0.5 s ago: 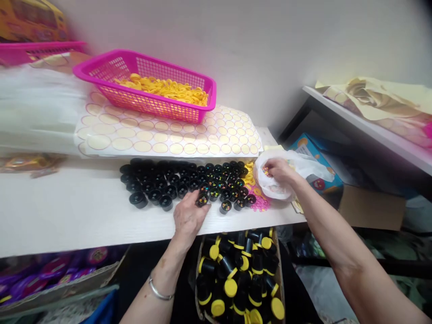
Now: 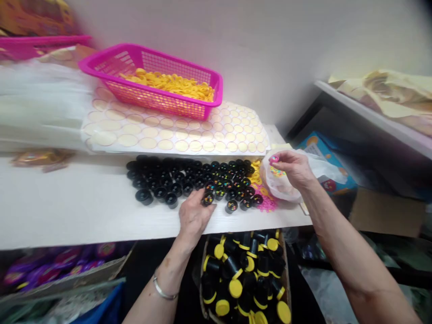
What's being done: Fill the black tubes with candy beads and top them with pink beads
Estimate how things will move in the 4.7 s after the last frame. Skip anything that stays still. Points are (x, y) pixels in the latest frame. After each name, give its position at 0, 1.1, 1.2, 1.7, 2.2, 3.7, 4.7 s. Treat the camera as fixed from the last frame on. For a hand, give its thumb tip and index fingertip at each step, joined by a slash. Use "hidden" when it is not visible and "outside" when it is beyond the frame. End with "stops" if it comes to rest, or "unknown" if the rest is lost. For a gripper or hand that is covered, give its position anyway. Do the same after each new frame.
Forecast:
small pink scoop: (274, 160) (226, 167) (252, 162) (278, 171) (235, 173) (274, 169) hidden
left hand: (213, 203)/(209, 196) (197, 193)/(196, 185) (198, 193)/(196, 185) (196, 183)/(197, 178) (195, 193)/(192, 183) (181, 185)/(178, 184) (184, 182)/(181, 182)
right hand: (271, 165)/(273, 160) (227, 172)/(225, 170) (251, 166)/(249, 162) (276, 175)/(273, 176) (237, 177)/(234, 173) (273, 172)/(269, 170) (212, 166)/(210, 172)

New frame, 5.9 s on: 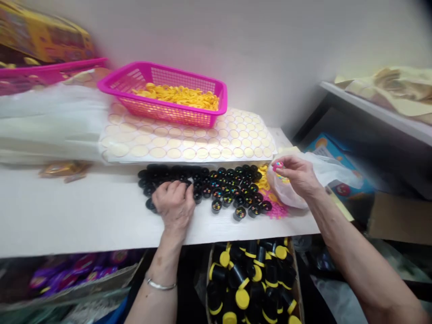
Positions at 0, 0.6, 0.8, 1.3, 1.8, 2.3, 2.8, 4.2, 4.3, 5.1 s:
small pink scoop: (277, 166) (208, 171) (207, 171) (264, 161) (281, 172) (234, 170) hidden (201, 180) (200, 181) (288, 173)
left hand: (190, 188)/(188, 188) (190, 189)/(187, 191) (189, 189)/(187, 190) (191, 187)/(189, 188) (192, 188)/(190, 188) (191, 189)/(190, 190) (190, 189)/(188, 191) (175, 189)/(176, 190) stops
right hand: (273, 171)/(275, 166) (210, 173)/(208, 174) (211, 174)/(208, 175) (263, 166)/(262, 159) (277, 174)/(277, 172) (234, 174)/(233, 171) (211, 179)/(209, 182) (204, 184)/(201, 185) (203, 184)/(199, 186) (286, 176)/(284, 176)

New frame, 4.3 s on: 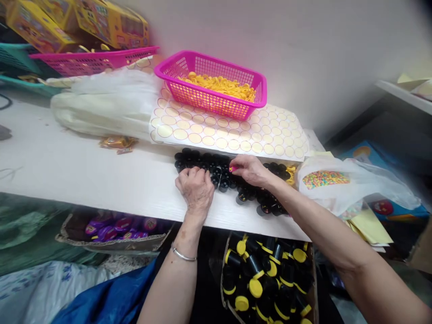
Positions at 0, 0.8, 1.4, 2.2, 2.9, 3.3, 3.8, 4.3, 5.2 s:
small pink scoop: (232, 168) (325, 176) (318, 175) (314, 179) (241, 175) (278, 179) (316, 183) (301, 174) (243, 175)
left hand: (209, 171)/(209, 172) (211, 169)/(208, 171) (214, 170)/(209, 172) (213, 171)/(210, 173) (210, 172)/(211, 173) (210, 172)/(211, 173) (200, 169)/(201, 170) (200, 169)/(201, 170) (204, 170)/(203, 172)
right hand: (234, 171)/(230, 173) (322, 179)/(318, 178) (316, 178)/(316, 174) (309, 179)/(308, 178) (240, 178)/(235, 179) (234, 180)/(231, 182) (318, 188)/(313, 189) (300, 180)/(301, 173) (245, 179)/(241, 177)

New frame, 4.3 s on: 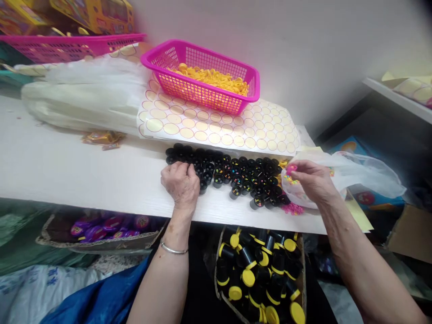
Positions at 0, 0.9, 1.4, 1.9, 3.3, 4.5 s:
small pink scoop: (291, 168) (235, 171) (295, 177) (299, 165) (267, 167) (236, 177)
left hand: (191, 166)/(192, 167) (195, 166)/(195, 168) (197, 163)/(196, 164) (214, 207)/(219, 212) (207, 183)/(205, 180) (210, 190)/(204, 184)
right hand: (289, 174)/(291, 168) (237, 175)/(233, 172) (298, 179)/(294, 180) (298, 169)/(298, 163) (267, 172)/(262, 167) (234, 185)/(234, 178)

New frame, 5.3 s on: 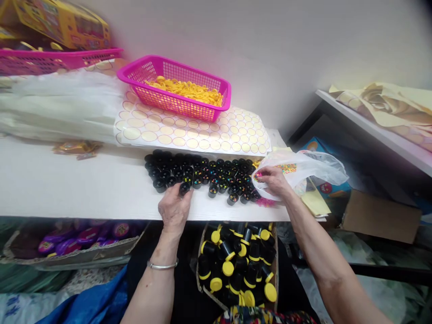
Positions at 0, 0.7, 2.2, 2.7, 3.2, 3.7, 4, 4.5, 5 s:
small pink scoop: (259, 176) (245, 171) (281, 187) (277, 176) (295, 177) (315, 163) (305, 166) (280, 163) (264, 160)
white plastic bag of colorful candy beads: (287, 174) (287, 174) (285, 175) (287, 171) (306, 170) (297, 171) (292, 171) (291, 176) (291, 176)
left hand: (190, 189)/(184, 186) (191, 191)/(186, 186) (190, 191)/(182, 186) (256, 181)/(254, 183) (293, 156)/(291, 157) (285, 166)/(292, 158) (275, 181)/(279, 180) (230, 163)/(233, 158) (168, 182)/(169, 178)
right hand: (258, 177)/(255, 175) (245, 177)/(244, 169) (279, 187)/(278, 184) (276, 179)/(275, 179) (290, 180)/(292, 175) (318, 165)/(313, 162) (308, 170)/(304, 168) (282, 168)/(279, 169) (264, 164)/(265, 159)

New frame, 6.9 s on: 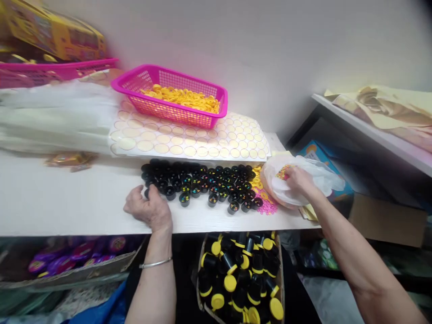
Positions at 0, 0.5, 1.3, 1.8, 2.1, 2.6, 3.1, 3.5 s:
small pink scoop: (286, 173) (284, 166) (286, 173) (287, 176) (285, 173) (280, 166) (204, 165) (199, 164)
right hand: (288, 180)/(284, 180) (279, 170)/(284, 165) (201, 174)/(197, 177) (285, 177)/(282, 177) (278, 180)/(272, 179) (277, 169)/(281, 165) (203, 168)/(201, 169) (199, 167)/(200, 166)

